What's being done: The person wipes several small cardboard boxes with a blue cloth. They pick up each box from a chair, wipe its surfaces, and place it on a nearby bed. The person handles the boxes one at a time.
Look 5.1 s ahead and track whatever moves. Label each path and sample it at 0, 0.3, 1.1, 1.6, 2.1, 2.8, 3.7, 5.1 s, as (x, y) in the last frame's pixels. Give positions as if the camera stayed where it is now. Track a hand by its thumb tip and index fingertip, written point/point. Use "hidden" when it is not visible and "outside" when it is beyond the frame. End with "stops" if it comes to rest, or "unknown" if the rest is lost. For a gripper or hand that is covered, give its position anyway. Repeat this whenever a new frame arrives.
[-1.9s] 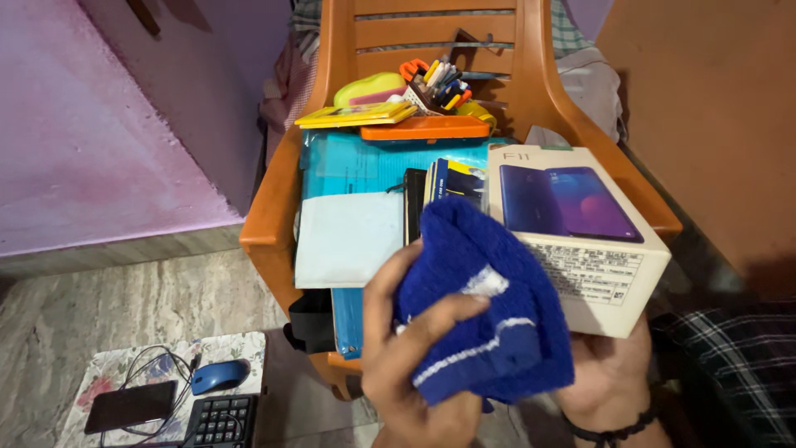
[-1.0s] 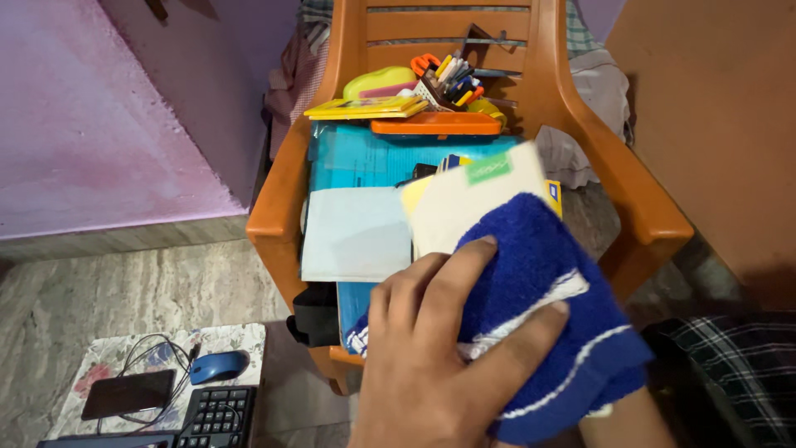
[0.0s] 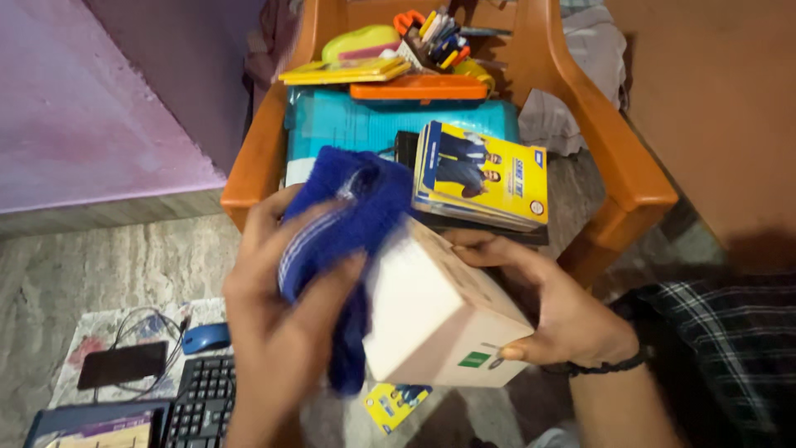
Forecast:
blue cloth with white stripes: (342, 243) (340, 215) (352, 169) stops
cream Oppo F11 phone box: (435, 309) (474, 269) (541, 227) outside outside outside outside outside
left hand: (353, 257)/(342, 212) (346, 208)/(323, 181) (511, 282)/(450, 211) (730, 312)/(661, 261) outside outside outside outside
right hand: (505, 355)/(463, 255) (548, 323)/(508, 238) (570, 284)/(532, 225) outside/(788, 226) outside outside outside outside

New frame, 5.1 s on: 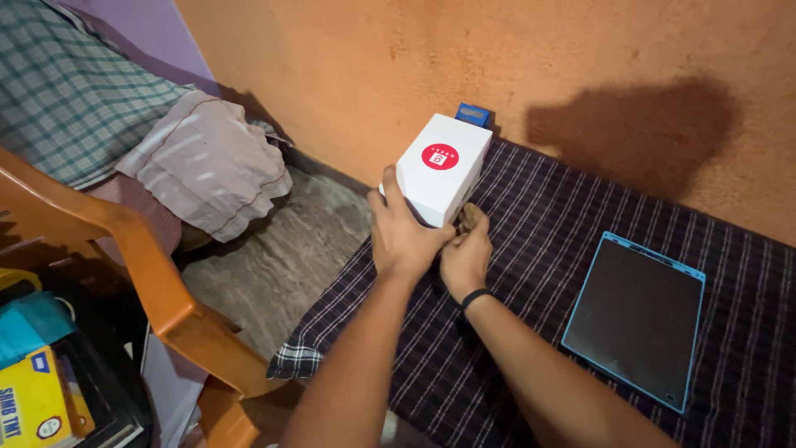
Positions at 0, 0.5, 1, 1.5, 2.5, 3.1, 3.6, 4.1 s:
cream Oppo F11 phone box: (465, 193) (470, 189) (467, 188) (471, 185) (434, 202) stops
left hand: (452, 231)/(387, 166) (451, 218)/(385, 165) (451, 219)/(384, 166) (453, 227)/(384, 165) (453, 244)/(354, 176) (228, 444)/(91, 411) outside outside
right hand: (454, 230)/(472, 207) (453, 221)/(470, 207) (454, 220)/(469, 207) (447, 220)/(466, 205) (455, 228)/(471, 206) (438, 264)/(443, 242) (288, 378)/(278, 357) outside

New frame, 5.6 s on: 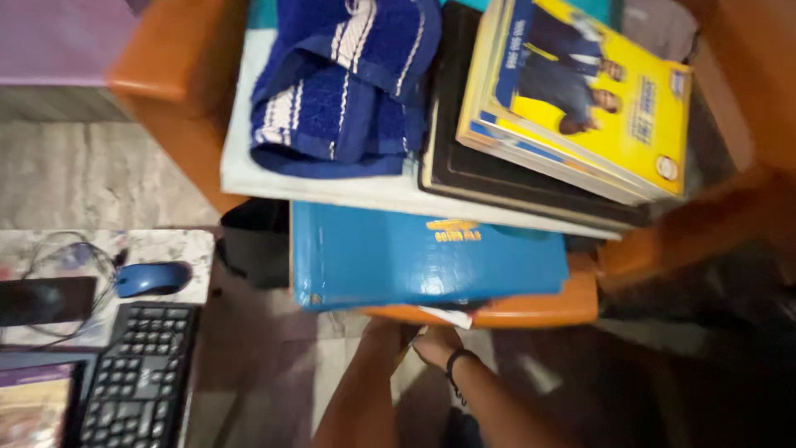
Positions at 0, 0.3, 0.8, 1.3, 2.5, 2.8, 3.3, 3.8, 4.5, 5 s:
blue cloth with white stripes: (342, 85) (342, 85) (342, 85) (342, 85) (681, 178) (793, 122) (655, 397) hidden (424, 50) (351, 90)
yellow SRMB TMT booklet: hidden (400, 368) (442, 353) (516, 280) (564, 231) (553, 285) (651, 226) outside (787, 213) (632, 67)
left hand: (406, 343)/(401, 323) (404, 367)/(401, 343) (463, 387)/(449, 366) (533, 302)/(519, 273) (526, 286)/(667, 153) (632, 298)/outside outside/(642, 235) unknown
right hand: (418, 335)/(421, 331) (405, 356)/(426, 354) (469, 307)/(465, 300) (563, 220)/(538, 212) (593, 161)/(573, 124) (613, 252)/(604, 160) (775, 167)/(672, 180) outside outside/(738, 148) (610, 143)/(677, 26)

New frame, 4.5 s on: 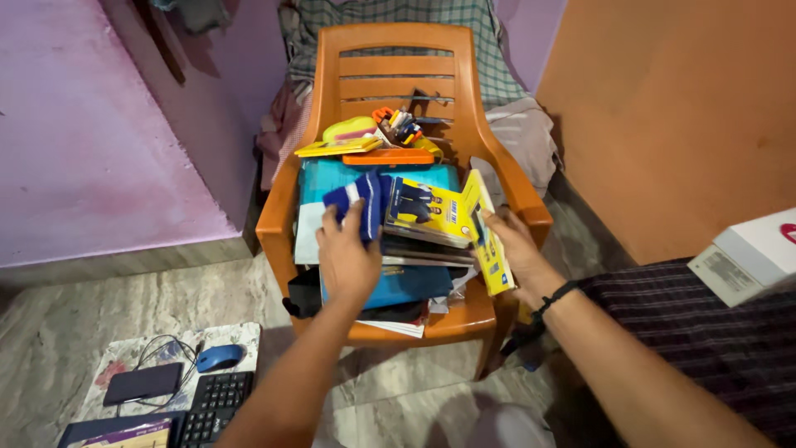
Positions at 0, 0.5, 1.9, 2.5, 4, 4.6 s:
blue cloth with white stripes: (357, 205) (339, 220) (391, 224) hidden hidden hidden
yellow SRMB TMT booklet: (488, 233) (437, 196) (671, 299) (687, 293) (669, 293) (669, 293)
left hand: (378, 233)/(360, 200) (368, 215)/(352, 185) (637, 295)/(620, 275) (681, 327)/(656, 265) (771, 297)/(718, 212) (771, 303)/(717, 213)
right hand: (482, 212)/(470, 216) (436, 222)/(444, 183) (705, 339)/(731, 318) (711, 340)/(736, 322) (732, 335)/(769, 311) (730, 331)/(773, 309)

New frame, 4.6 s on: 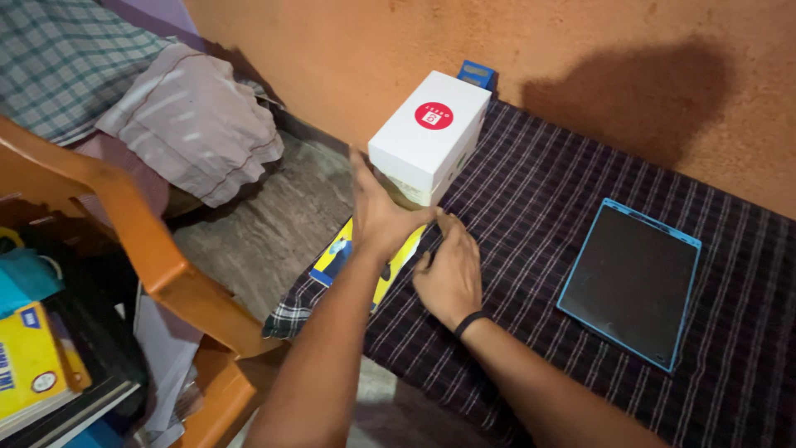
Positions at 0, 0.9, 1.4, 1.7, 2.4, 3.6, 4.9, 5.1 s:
yellow SRMB TMT booklet: (25, 357) (25, 357) (25, 357) (25, 357) (25, 357) (74, 317) (139, 435) (115, 441)
left hand: (439, 209)/(343, 141) (388, 285)/(309, 204) (318, 234)/(277, 216) (294, 256)/(286, 238) (378, 306)/(300, 246) outside outside outside
right hand: (428, 255)/(446, 210) (438, 254)/(440, 223) (439, 253)/(441, 225) (441, 251)/(443, 223) (435, 247)/(433, 222) (61, 346)/(109, 334) outside outside

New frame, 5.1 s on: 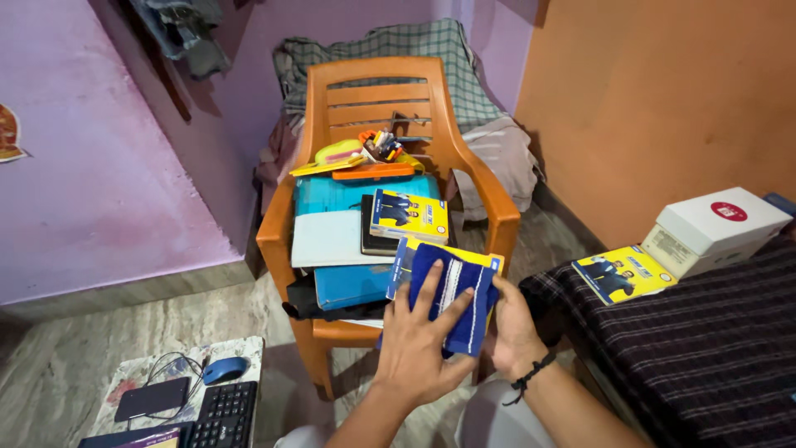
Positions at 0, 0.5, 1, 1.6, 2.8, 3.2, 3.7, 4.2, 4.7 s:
blue cloth with white stripes: (450, 299) (416, 280) (416, 251) (390, 220) (403, 221) (422, 227) (394, 216) (383, 223) (388, 221)
yellow SRMB TMT booklet: (445, 276) (433, 285) (404, 251) (393, 215) (404, 218) (400, 228) (412, 226) (404, 236) (406, 237)
left hand: (466, 353)/(463, 297) (437, 320)/(435, 270) (427, 288)/(432, 242) (397, 255)/(402, 212) (399, 250)/(393, 213) (412, 262)/(418, 226) (397, 252)/(396, 215) (385, 255)/(395, 222) (403, 238)/(386, 215)
right hand: (491, 276)/(459, 275) (475, 264)/(444, 261) (458, 229)/(427, 229) (439, 206)/(413, 204) (450, 221)/(421, 217) (452, 226)/(426, 223) (450, 220)/(420, 217) (440, 225)/(416, 225) (446, 228)/(422, 227)

